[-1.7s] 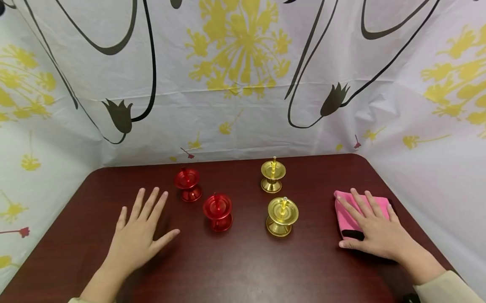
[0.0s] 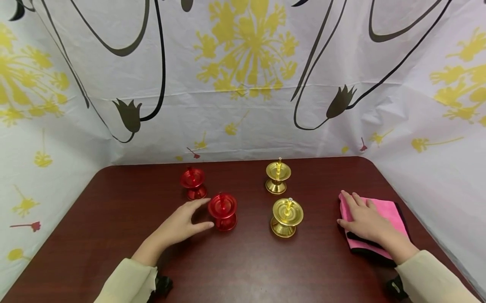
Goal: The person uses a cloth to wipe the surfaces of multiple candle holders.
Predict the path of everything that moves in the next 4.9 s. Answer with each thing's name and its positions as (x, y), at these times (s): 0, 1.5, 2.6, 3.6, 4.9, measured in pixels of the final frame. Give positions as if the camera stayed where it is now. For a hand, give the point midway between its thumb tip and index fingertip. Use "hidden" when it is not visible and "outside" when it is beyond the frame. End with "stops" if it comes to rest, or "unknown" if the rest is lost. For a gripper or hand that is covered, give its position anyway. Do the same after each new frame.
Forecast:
red metal candle holder: (223, 212) (224, 212) (226, 216) (234, 220) (249, 214)
pink cloth with black trim: (374, 225) (380, 230) (374, 236) (359, 224) (313, 213)
left hand: (215, 212) (229, 216) (231, 220) (241, 220) (256, 218)
right hand: (344, 207) (369, 211) (359, 225) (351, 205) (303, 193)

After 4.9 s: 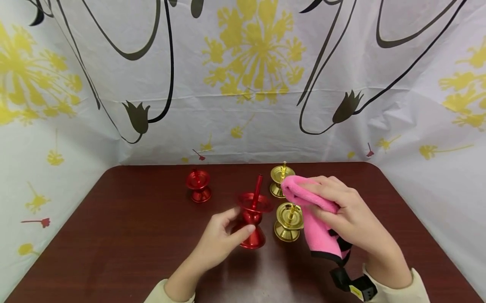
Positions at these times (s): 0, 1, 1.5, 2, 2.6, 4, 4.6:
pink cloth with black trim: (317, 219) (301, 229) (307, 238) (305, 226) (298, 216) (296, 224) (299, 230)
right hand: (307, 198) (292, 211) (290, 221) (297, 210) (295, 199) (286, 207) (291, 221)

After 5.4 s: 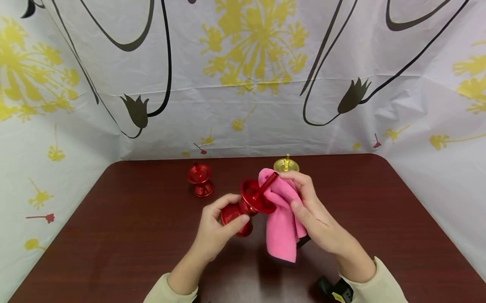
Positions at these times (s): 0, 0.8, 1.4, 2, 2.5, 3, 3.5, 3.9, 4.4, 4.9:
red metal candle holder: (248, 206) (249, 208) (255, 212) (255, 215) (255, 217) (264, 231) (261, 230) (258, 222) (257, 219) (256, 213)
pink cloth with black trim: (283, 216) (288, 221) (302, 212) (302, 218) (300, 229) (310, 237) (320, 235) (313, 227) (303, 233) (307, 240)
left hand: (252, 207) (252, 209) (256, 214) (256, 216) (258, 219) (266, 234) (263, 232) (262, 225) (260, 222) (258, 216)
right hand: (285, 193) (280, 203) (300, 189) (296, 192) (285, 210) (294, 223) (307, 218) (302, 204) (286, 213) (288, 217)

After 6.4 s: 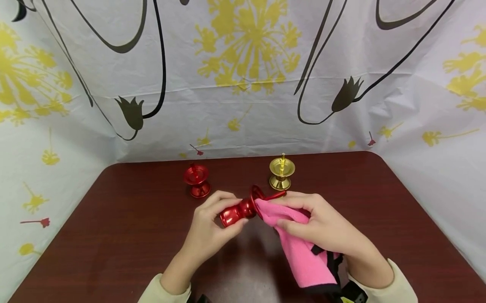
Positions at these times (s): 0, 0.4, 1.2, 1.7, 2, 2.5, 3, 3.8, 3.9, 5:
red metal candle holder: (248, 208) (246, 208) (249, 213) (249, 215) (248, 216) (247, 221) (253, 233) (254, 227) (252, 224) (240, 202)
pink cloth with black trim: (302, 247) (302, 247) (311, 246) (311, 244) (308, 241) (307, 236) (294, 228) (296, 229) (297, 228) (272, 218)
left hand: (249, 211) (249, 212) (251, 217) (250, 219) (250, 220) (248, 224) (253, 236) (254, 230) (253, 228) (242, 209)
right hand: (275, 216) (275, 216) (282, 221) (284, 222) (285, 222) (287, 221) (286, 217) (286, 218) (287, 219) (270, 189)

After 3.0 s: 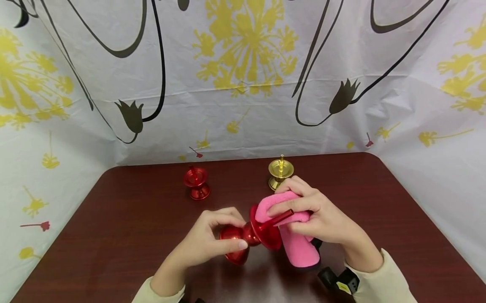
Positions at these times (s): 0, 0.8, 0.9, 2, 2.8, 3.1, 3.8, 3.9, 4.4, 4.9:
red metal candle holder: (252, 233) (253, 228) (251, 225) (239, 203) (239, 198) (233, 193) (227, 190) (229, 191) (236, 197) (232, 193)
pink cloth with black trim: (293, 228) (294, 229) (296, 228) (271, 219) (267, 216) (267, 217) (261, 229) (259, 229) (255, 232) (256, 232)
left hand: (252, 237) (253, 231) (252, 228) (241, 210) (244, 209) (234, 203) (229, 201) (233, 204) (241, 210) (234, 205)
right hand: (285, 218) (284, 219) (286, 219) (269, 190) (270, 188) (270, 191) (259, 204) (258, 204) (253, 207) (254, 207)

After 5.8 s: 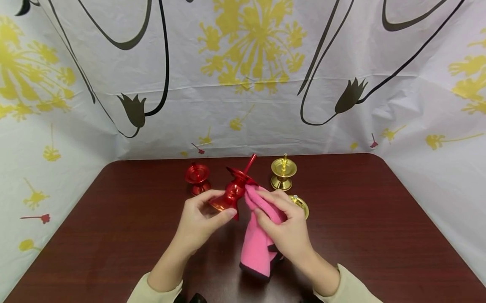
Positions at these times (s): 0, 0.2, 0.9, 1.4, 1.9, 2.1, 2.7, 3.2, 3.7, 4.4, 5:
left hand: (237, 202) (238, 204) (248, 211) (242, 206) (239, 204) (241, 204) (251, 213) (251, 211) (246, 209) (236, 204) (240, 207)
right hand: (258, 203) (260, 203) (259, 205) (259, 203) (260, 201) (259, 203) (252, 211) (252, 214) (257, 205) (250, 216) (250, 212)

